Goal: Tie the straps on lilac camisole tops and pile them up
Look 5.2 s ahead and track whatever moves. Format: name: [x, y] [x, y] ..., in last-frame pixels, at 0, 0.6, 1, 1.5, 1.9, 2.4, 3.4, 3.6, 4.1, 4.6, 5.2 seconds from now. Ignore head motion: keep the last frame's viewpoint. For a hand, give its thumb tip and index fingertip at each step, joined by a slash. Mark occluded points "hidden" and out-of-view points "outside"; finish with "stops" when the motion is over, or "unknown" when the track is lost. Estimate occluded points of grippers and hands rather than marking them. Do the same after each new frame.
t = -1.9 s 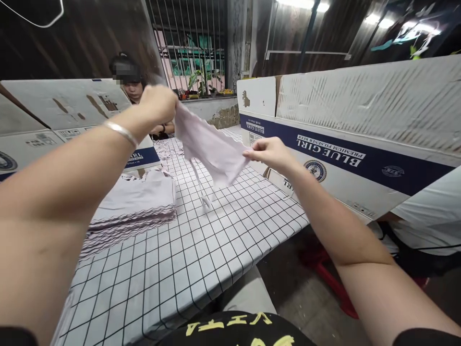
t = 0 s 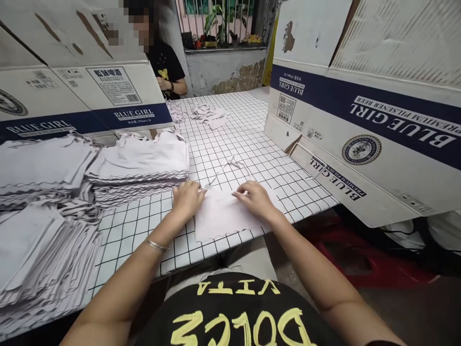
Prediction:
lilac camisole top: [229, 211] [230, 208] [229, 210] [240, 209] [229, 212] stops
left hand: [204, 192]/[201, 193] [221, 226]/[223, 211] [215, 202]/[225, 205] [217, 196]/[224, 194] [210, 178]/[214, 180] [219, 205]/[215, 207] [221, 202]/[216, 207] [221, 201]/[216, 206] [221, 202]/[216, 206] [221, 199]/[216, 206] [215, 205]/[214, 200]
right hand: [236, 192]/[240, 195] [206, 158]/[204, 155] [212, 150]/[217, 142] [224, 218]/[222, 211] [223, 216]/[223, 224] [226, 189]/[227, 185] [214, 198]/[222, 194] [214, 199]/[221, 195] [215, 197]/[223, 192] [214, 200]/[222, 194] [215, 198]/[219, 193]

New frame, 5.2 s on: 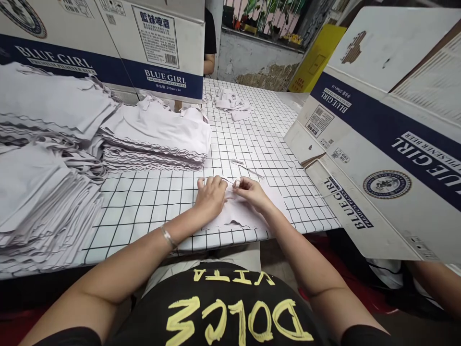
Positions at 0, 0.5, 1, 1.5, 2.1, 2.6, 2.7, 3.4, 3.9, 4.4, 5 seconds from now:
lilac camisole top: [240, 208] [240, 205] [238, 209] [237, 209] [239, 209] [234, 210] [233, 209] [236, 209] [240, 207] [257, 212] [251, 214]
left hand: [229, 197]/[228, 191] [222, 236]/[226, 211] [212, 231]/[216, 219] [205, 233]/[214, 222] [204, 233]/[213, 223] [201, 233]/[210, 217] [199, 236]/[208, 217] [270, 172]/[266, 172] [275, 134]/[275, 133] [292, 169]/[302, 171] [278, 174]/[283, 174]
right hand: [233, 190]/[237, 186] [219, 155]/[218, 159] [214, 163]/[222, 166] [212, 161]/[215, 163] [223, 166]/[226, 163] [219, 157]/[220, 154] [230, 159]/[232, 158] [259, 211]/[258, 210] [260, 211]/[259, 210] [293, 190]/[283, 188] [277, 193]/[275, 194]

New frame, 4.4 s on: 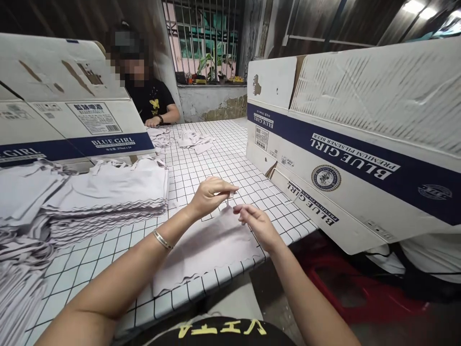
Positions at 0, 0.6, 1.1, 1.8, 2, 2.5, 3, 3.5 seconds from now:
left hand: [230, 193]/[239, 193] [225, 200]/[231, 197] [219, 228]/[216, 229] [221, 228]/[217, 234] [221, 228]/[215, 236] [225, 269]/[225, 245] [165, 263]/[154, 264] [162, 253]/[154, 248]
right hand: [241, 212]/[234, 211] [224, 221]/[226, 221] [226, 209]/[229, 207] [214, 225]/[220, 217] [215, 226]/[220, 219] [217, 205]/[216, 204] [233, 210]/[245, 212] [252, 215]/[257, 212]

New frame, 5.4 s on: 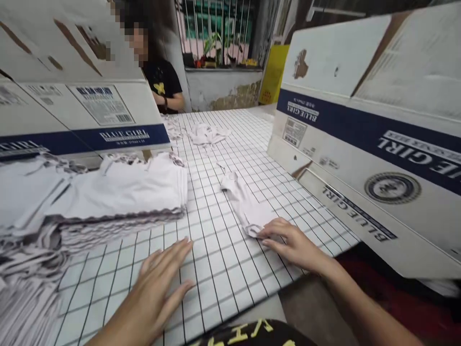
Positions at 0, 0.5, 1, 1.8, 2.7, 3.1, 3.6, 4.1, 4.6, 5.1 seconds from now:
lilac camisole top: [249, 205] [278, 262] [273, 261] [268, 243] [268, 246] [264, 242] [260, 240] [259, 249] [269, 212] [282, 241]
left hand: [184, 282]/[194, 246] [255, 203]/[253, 193] [265, 239]/[266, 217] [238, 209]/[236, 208] [250, 207]/[244, 209] [242, 217]/[243, 209] [233, 219]/[227, 208] [253, 216]/[241, 229] [255, 186]/[258, 187] [281, 228]/[279, 224]
right hand: [263, 241]/[258, 236] [303, 325]/[292, 301] [282, 259]/[285, 260] [287, 218]/[290, 210] [209, 274]/[211, 271] [319, 280]/[324, 286] [298, 221]/[299, 216] [262, 226]/[265, 216] [284, 186]/[278, 185] [290, 190]/[282, 190]

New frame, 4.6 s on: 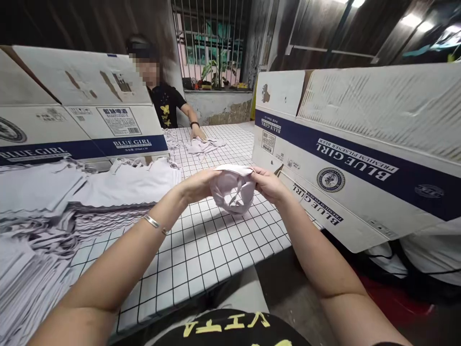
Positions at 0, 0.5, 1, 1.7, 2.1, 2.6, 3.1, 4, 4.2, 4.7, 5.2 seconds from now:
lilac camisole top: [233, 187] [241, 206] [234, 202] [256, 192] [256, 212] [222, 225] [226, 228] [254, 211] [245, 202] [250, 185] [244, 219]
left hand: [225, 172]/[229, 175] [243, 200]/[244, 200] [241, 169]/[235, 173] [250, 216]/[245, 211] [215, 200]/[222, 214] [210, 223]/[206, 219] [242, 249]/[246, 242] [241, 182]/[248, 186] [240, 175]/[246, 170] [239, 183]/[234, 170] [229, 235]/[224, 230]
right hand: [247, 173]/[245, 175] [252, 177]/[249, 178] [247, 188]/[250, 175] [262, 169]/[252, 172] [291, 180]/[281, 184] [244, 221]/[250, 218] unknown

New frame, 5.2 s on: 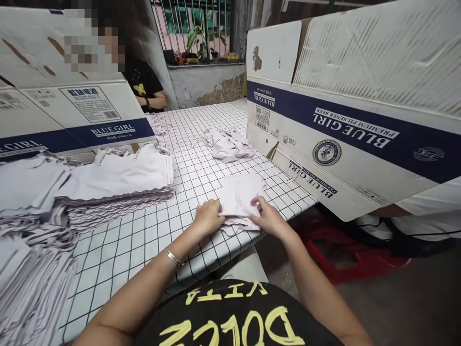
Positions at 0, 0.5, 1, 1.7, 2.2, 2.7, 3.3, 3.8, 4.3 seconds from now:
lilac camisole top: [240, 199] [235, 202] [191, 197] [219, 159] [223, 135] [229, 186] [228, 209] stops
left hand: [226, 215]/[221, 212] [217, 210]/[217, 193] [190, 172]/[206, 157] [136, 120]/[138, 130] [166, 105]/[162, 107] [191, 202]/[196, 208] [204, 244]/[206, 227] [223, 225]/[222, 209] [223, 225]/[222, 208]
right hand: [251, 216]/[255, 205] [226, 180]/[226, 177] unknown

